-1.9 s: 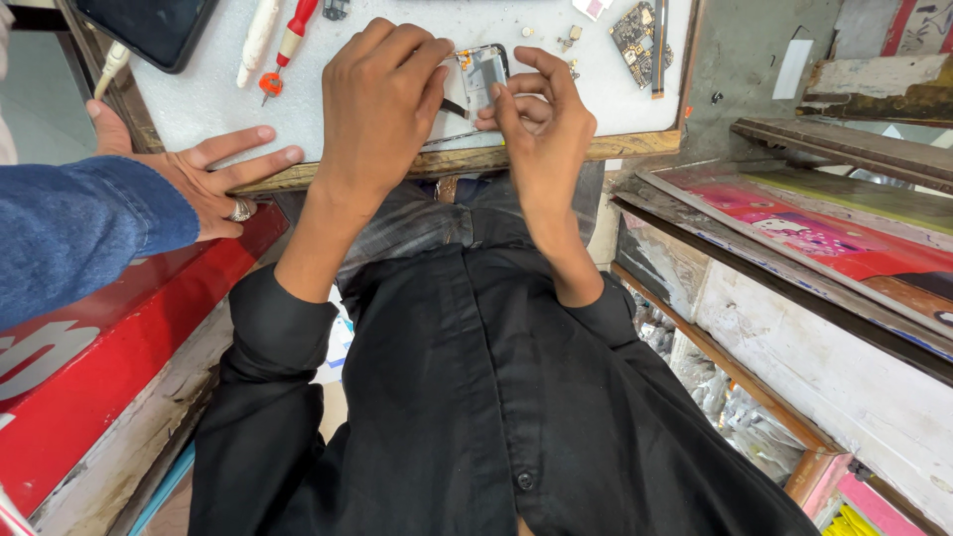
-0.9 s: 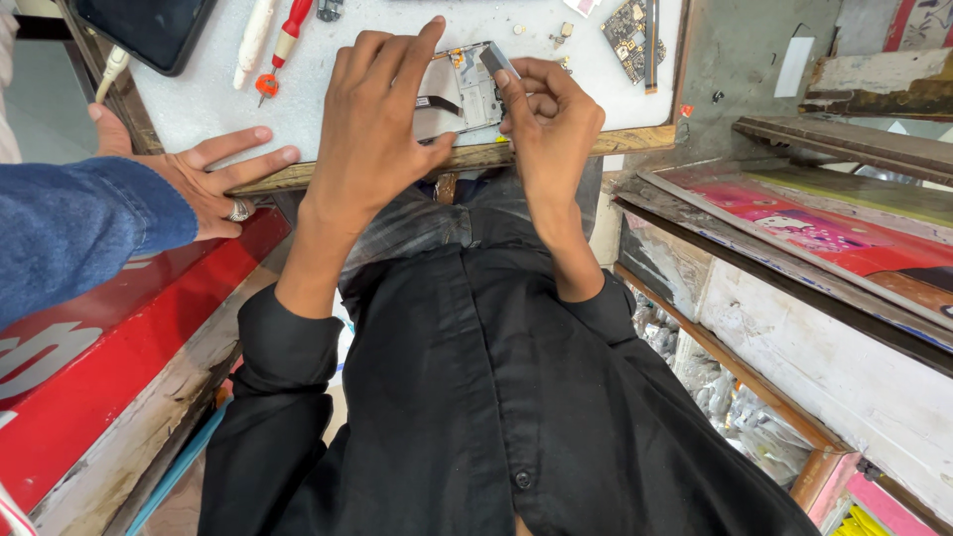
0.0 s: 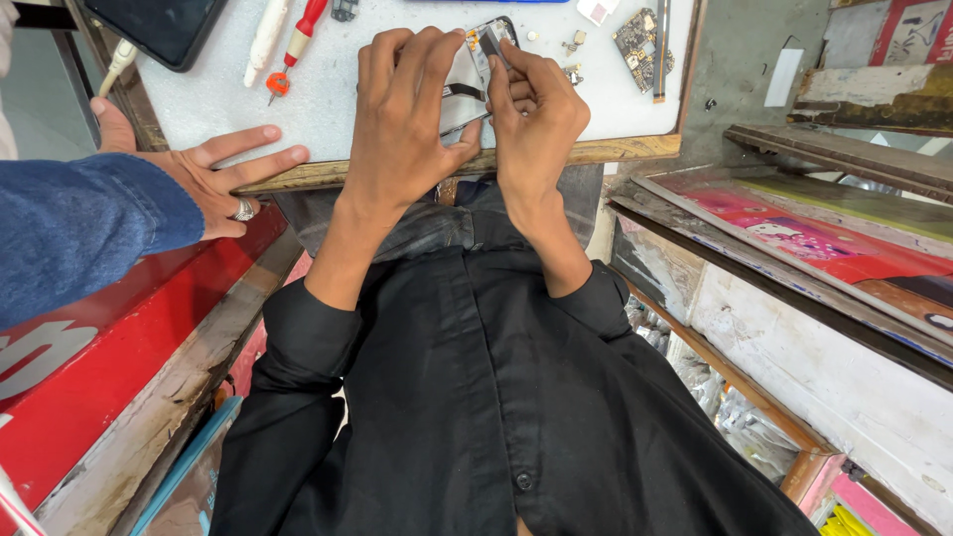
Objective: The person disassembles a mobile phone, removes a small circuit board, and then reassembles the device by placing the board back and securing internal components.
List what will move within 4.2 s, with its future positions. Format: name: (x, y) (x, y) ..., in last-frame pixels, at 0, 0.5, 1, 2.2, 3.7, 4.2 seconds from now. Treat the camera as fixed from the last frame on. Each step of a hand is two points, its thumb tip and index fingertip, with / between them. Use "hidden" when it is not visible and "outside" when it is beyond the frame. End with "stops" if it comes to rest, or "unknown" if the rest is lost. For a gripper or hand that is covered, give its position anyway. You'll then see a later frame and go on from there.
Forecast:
phone display frame with black ribbon cable: (459, 85) (457, 86) (454, 87) (451, 85) (433, 90) (443, 81)
left hand: (468, 122)/(456, 36) (471, 126)/(452, 58) (469, 124)/(452, 63) (470, 123)/(452, 53) outside (442, 98)/outside

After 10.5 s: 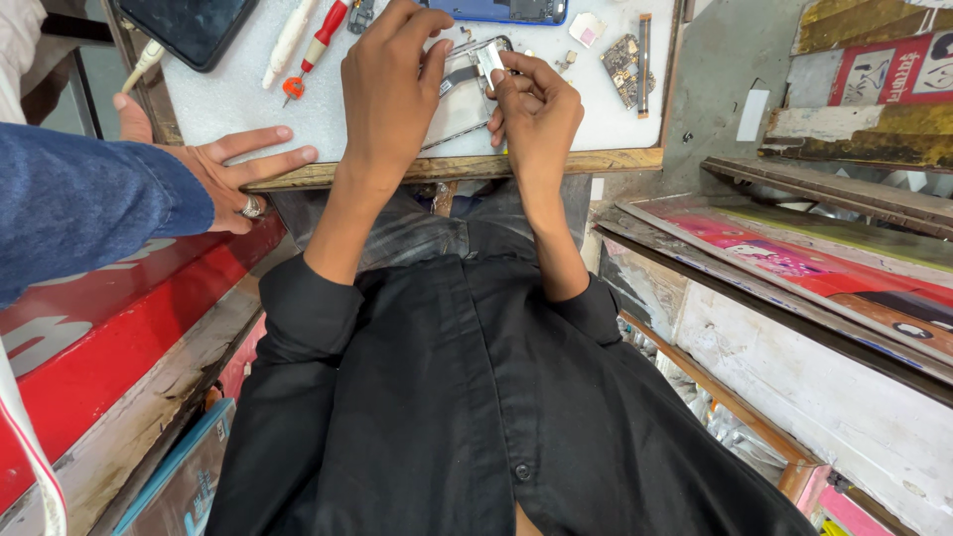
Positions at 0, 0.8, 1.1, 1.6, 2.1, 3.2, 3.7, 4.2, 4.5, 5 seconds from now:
phone display frame with black ribbon cable: (453, 98) (448, 110) (447, 110) (445, 112) (426, 99) (559, 127) (534, 171) (534, 202) (541, 212) (541, 213)
thin metal blade: (490, 64) (543, 76) (533, 72) (534, 71) hidden (488, 91) (538, 108) (567, 141) (565, 141) (581, 174)
left hand: (445, 47)/(443, 24) (440, 146)/(435, 61) (438, 118)/(426, 95) (429, 156)/(405, 66) (429, 155)/(357, 105) (483, 93)/(483, 80) (518, 120)/(519, 97) (546, 147)/(550, 129) (540, 158)/(550, 132) (553, 188)/(567, 166)
right hand: (498, 72)/(499, 58) (555, 82)/(553, 65) (544, 86)/(549, 64) (549, 85)/(550, 63) (519, 98)/(521, 79) (644, 94)/(525, 80) (588, 143)/(521, 123) (607, 169)/(542, 148) (607, 178)/(509, 171) (609, 179)/(553, 156)

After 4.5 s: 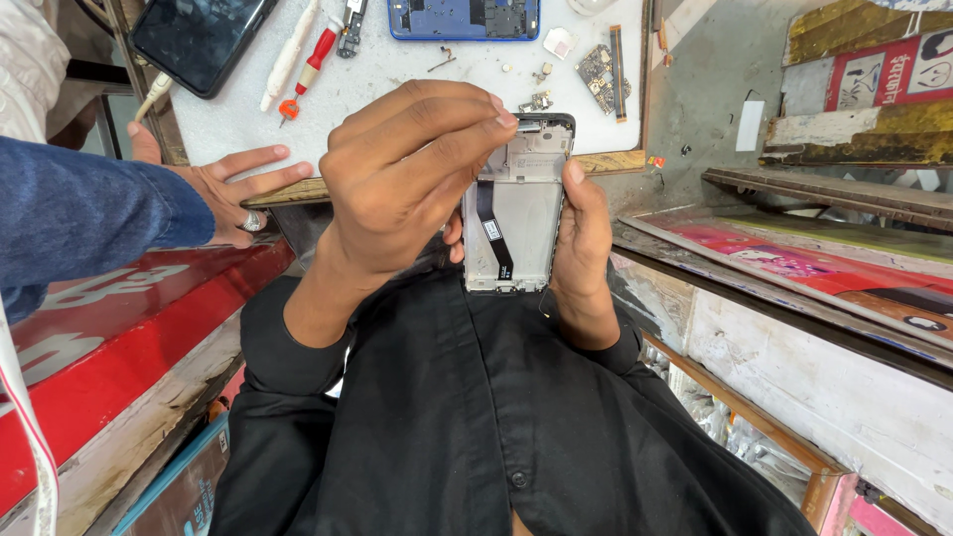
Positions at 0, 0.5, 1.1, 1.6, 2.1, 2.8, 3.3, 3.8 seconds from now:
phone display frame with black ribbon cable: (517, 203) (525, 210) (520, 210) (513, 210) (501, 202) (495, 208) (493, 211) (496, 204)
thin metal blade: (523, 125) (537, 152) hidden hidden hidden (503, 134) (466, 135) (381, 114)
left hand: (503, 144)/(507, 116) (514, 168)/(522, 144) (504, 168)/(504, 150) (490, 165)/(501, 142) (480, 128)/(484, 105) (477, 141)/(485, 119) (465, 138)/(461, 114) (384, 115)/(376, 105)
right hand: (576, 166)/(485, 166) (586, 173)/(533, 156) (574, 174)/(519, 169) (560, 169)/(484, 186) (542, 164)/(473, 175) (498, 170)/(527, 140) (499, 173)/(530, 158) (507, 162)/(535, 141)

